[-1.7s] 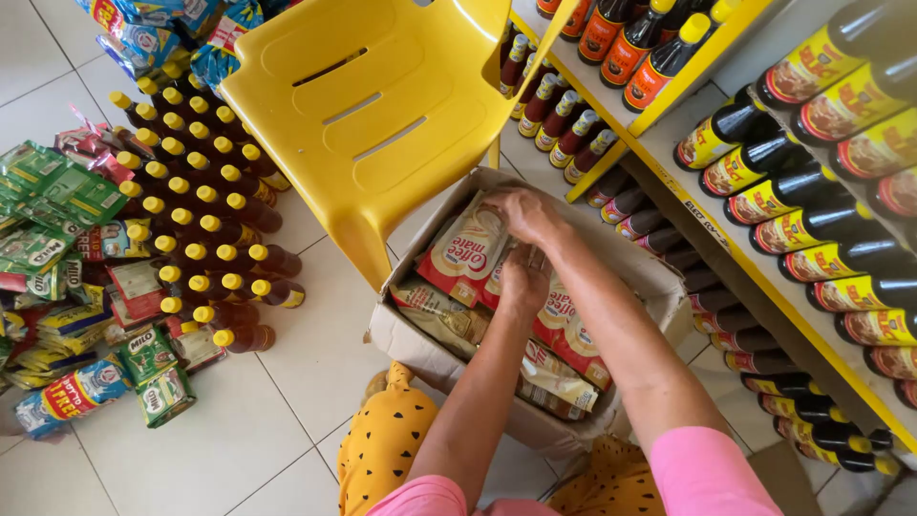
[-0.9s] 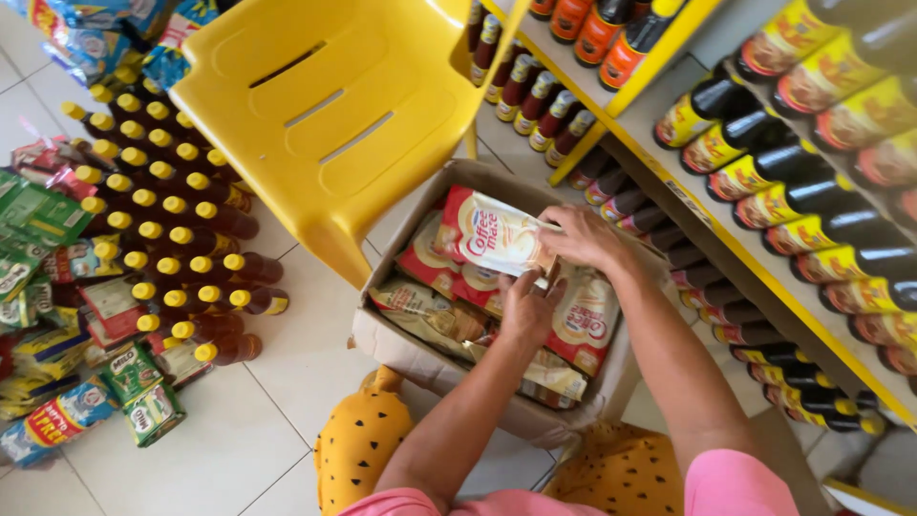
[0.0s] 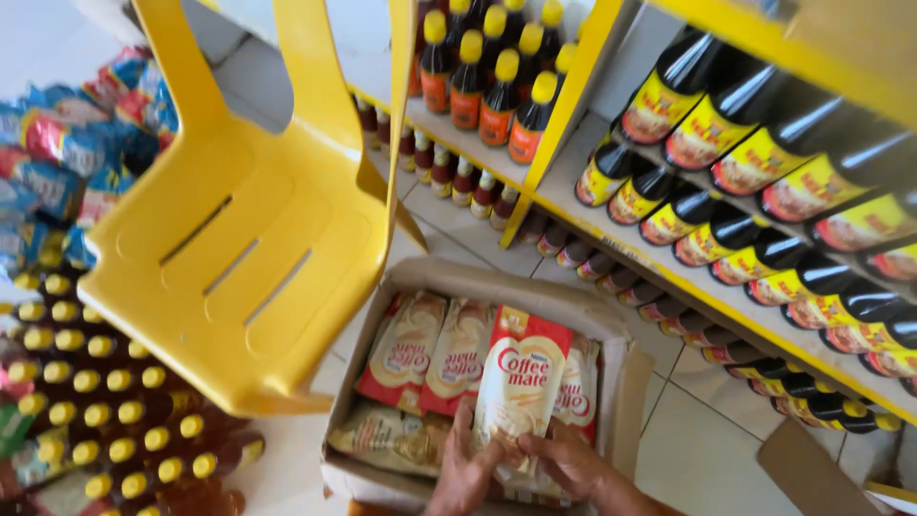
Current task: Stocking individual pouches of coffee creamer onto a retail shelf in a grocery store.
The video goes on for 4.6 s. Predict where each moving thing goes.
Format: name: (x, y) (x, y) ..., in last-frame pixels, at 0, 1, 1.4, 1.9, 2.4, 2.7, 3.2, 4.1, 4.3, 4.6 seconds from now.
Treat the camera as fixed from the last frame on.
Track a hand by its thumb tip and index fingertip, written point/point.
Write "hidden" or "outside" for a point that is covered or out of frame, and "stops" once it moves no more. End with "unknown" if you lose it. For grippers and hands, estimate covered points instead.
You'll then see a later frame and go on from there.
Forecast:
red and cream Coffee-mate pouch: (521, 378) outside hidden hidden hidden hidden hidden hidden hidden hidden
left hand: (501, 442)/(492, 403) outside unknown
right hand: (525, 439)/(505, 420) outside unknown

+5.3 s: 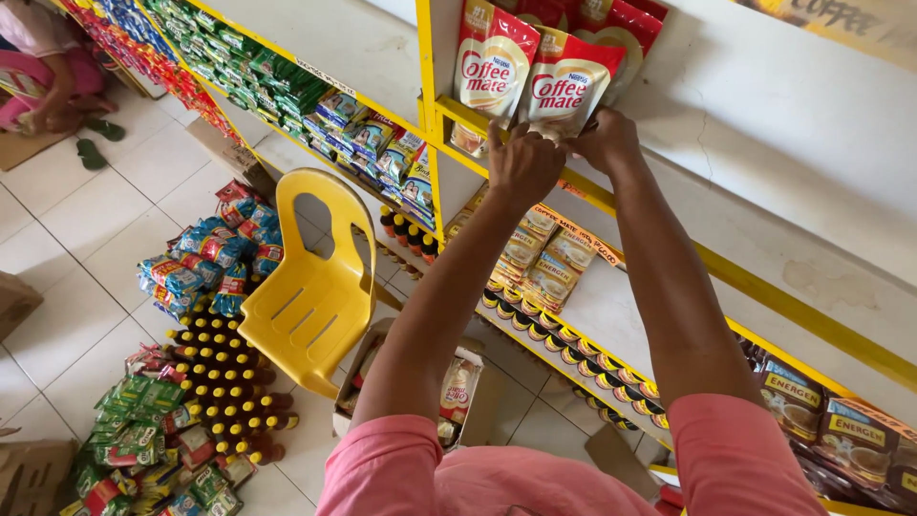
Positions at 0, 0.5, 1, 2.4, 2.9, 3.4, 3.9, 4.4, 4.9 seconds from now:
cardboard box of creamer pouches: (437, 390) (437, 390) (437, 390) (437, 390) (437, 390) (451, 372) (446, 363) (466, 368) (448, 359)
left hand: (562, 147)/(547, 158) (548, 153)/(544, 151) (561, 154)/(546, 141) (387, 357)/(392, 354) (406, 403)/(408, 405) (419, 389)/(407, 397) (413, 383)/(403, 380) (413, 342)/(408, 331) (433, 307)/(441, 292)
right hand: (560, 144)/(579, 130) (573, 138)/(580, 144) (570, 143)/(577, 135) (473, 298)/(478, 295) (463, 343)/(470, 340) (459, 310)/(463, 290) (467, 307)/(472, 306) (498, 391)/(504, 398) (430, 411)/(428, 415)

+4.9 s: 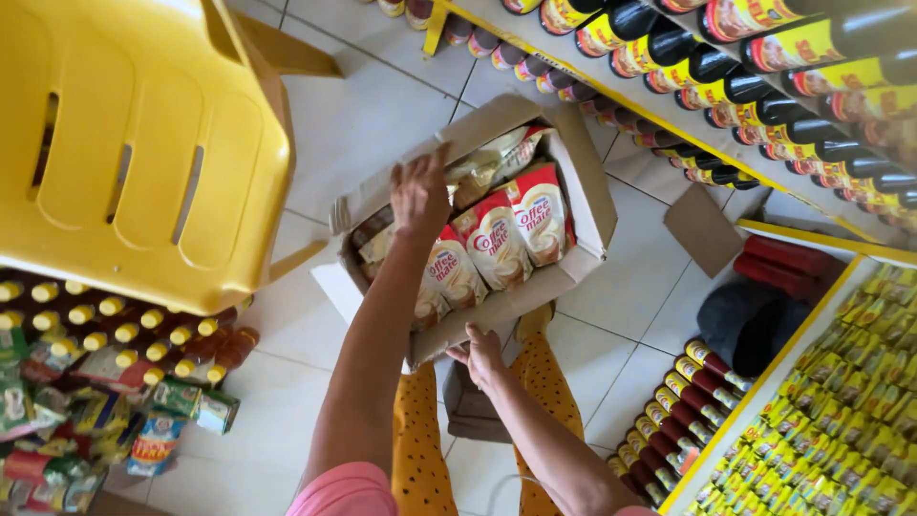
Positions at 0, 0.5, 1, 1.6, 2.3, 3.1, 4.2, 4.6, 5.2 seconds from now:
cardboard box of creamer pouches: (466, 236) (469, 235) (470, 195) (460, 189) (453, 245) stops
red and cream Coffee-mate pouch: (453, 269) (453, 269) (453, 269) (453, 269) (357, 280) hidden hidden hidden hidden
left hand: (435, 177)/(442, 143) (389, 310)/(366, 281) (366, 235)/(347, 207) (443, 271)/(427, 256) (447, 274)/(419, 267) (443, 348)/(431, 320) outside unknown
right hand: (469, 321)/(464, 324) (507, 310)/(495, 308) (479, 277)/(465, 275) (478, 262)/(477, 260) (455, 263)/(459, 258) (462, 334)/(478, 274) outside unknown

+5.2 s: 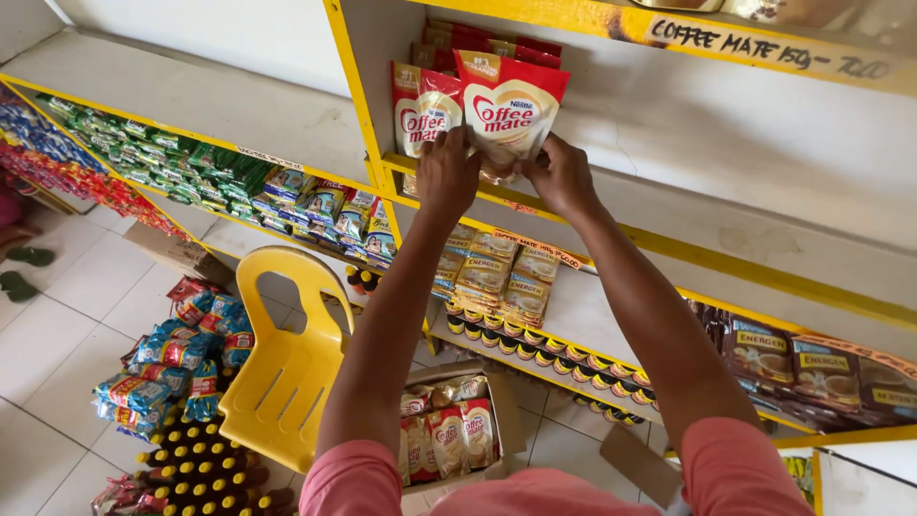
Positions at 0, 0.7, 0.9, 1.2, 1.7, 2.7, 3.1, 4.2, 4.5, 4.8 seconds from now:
red and cream Coffee-mate pouch: (506, 118) (497, 124) (491, 121) (488, 133) (477, 144) (482, 132) (482, 125) hidden hidden hidden
left hand: (481, 155)/(468, 137) (490, 160)/(470, 160) (498, 163)/(472, 171) (475, 156)/(451, 172) (456, 169)/(440, 162) (477, 177)/(464, 166) (483, 172)/(464, 164) (376, 434)/(378, 425) (357, 496)/(358, 489) (351, 501)/(352, 497)
right hand: (516, 164)/(527, 146) (513, 177)/(514, 159) (503, 178)/(507, 171) (497, 185)/(503, 169) (500, 187)/(510, 166) (491, 186)/(506, 154) (491, 180)/(509, 161) (511, 231)/(513, 227) (462, 351)/(461, 342) (451, 419)/(450, 413)

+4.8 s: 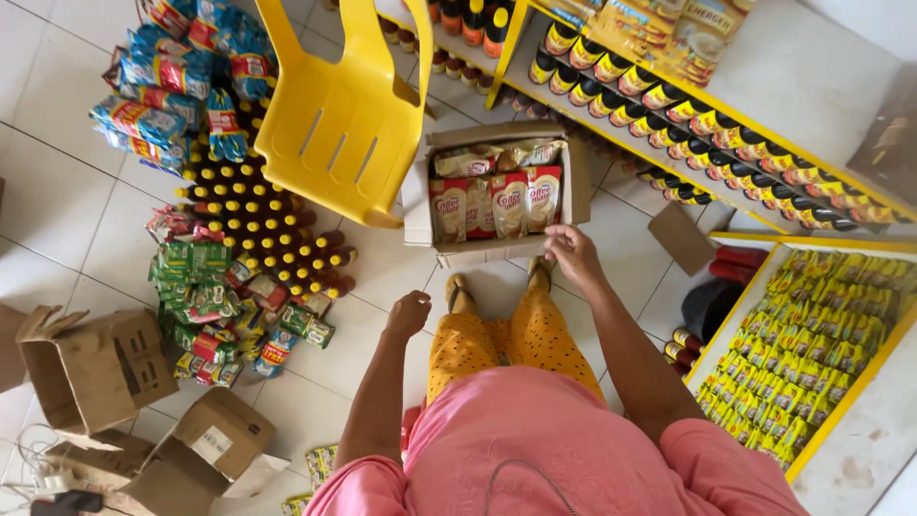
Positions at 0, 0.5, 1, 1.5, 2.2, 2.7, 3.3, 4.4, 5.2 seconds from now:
red and cream Coffee-mate pouch: (509, 204) (509, 204) (509, 204) (507, 196) (500, 255) (523, 266) (530, 291) outside outside
left hand: (429, 303)/(427, 297) (477, 281)/(477, 276) (497, 235)/(492, 222) (506, 221)/(489, 213) (501, 257)/(497, 257) (505, 316)/(506, 284) (500, 354)/(504, 319) outside outside
right hand: (550, 240)/(546, 232) (532, 259)/(533, 255) (527, 226)/(532, 215) (513, 222)/(525, 213) (516, 254)/(510, 260) (531, 310)/(530, 272) (531, 367)/(538, 316) outside outside

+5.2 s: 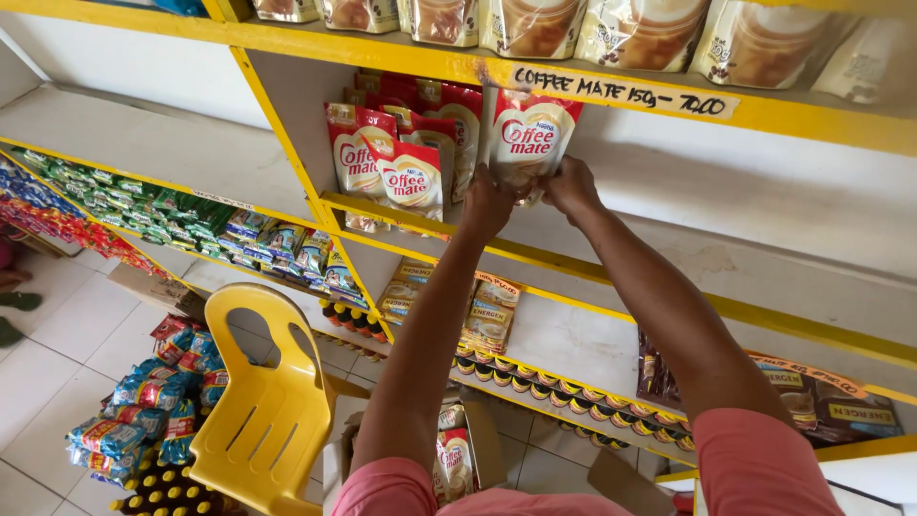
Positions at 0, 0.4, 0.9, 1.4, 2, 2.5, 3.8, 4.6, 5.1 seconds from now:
red and cream Coffee-mate pouch: (530, 140) (519, 139) (513, 146) (511, 148) (504, 145) (497, 144) (506, 147) hidden hidden
left hand: (509, 186)/(489, 170) (525, 202)/(514, 173) (526, 208)/(514, 175) (526, 206)/(514, 179) (509, 205)/(496, 182) (509, 212)/(488, 174) (520, 213)/(513, 192) (381, 332)/(384, 316) (330, 473)/(332, 463)
right hand: (534, 180)/(538, 174) (522, 176)/(529, 169) (525, 178)/(530, 173) (517, 193)/(515, 194) (510, 207)/(502, 182) (512, 200)/(512, 176) (515, 191)/(516, 190) (508, 215)/(509, 207) (413, 416)/(414, 417)

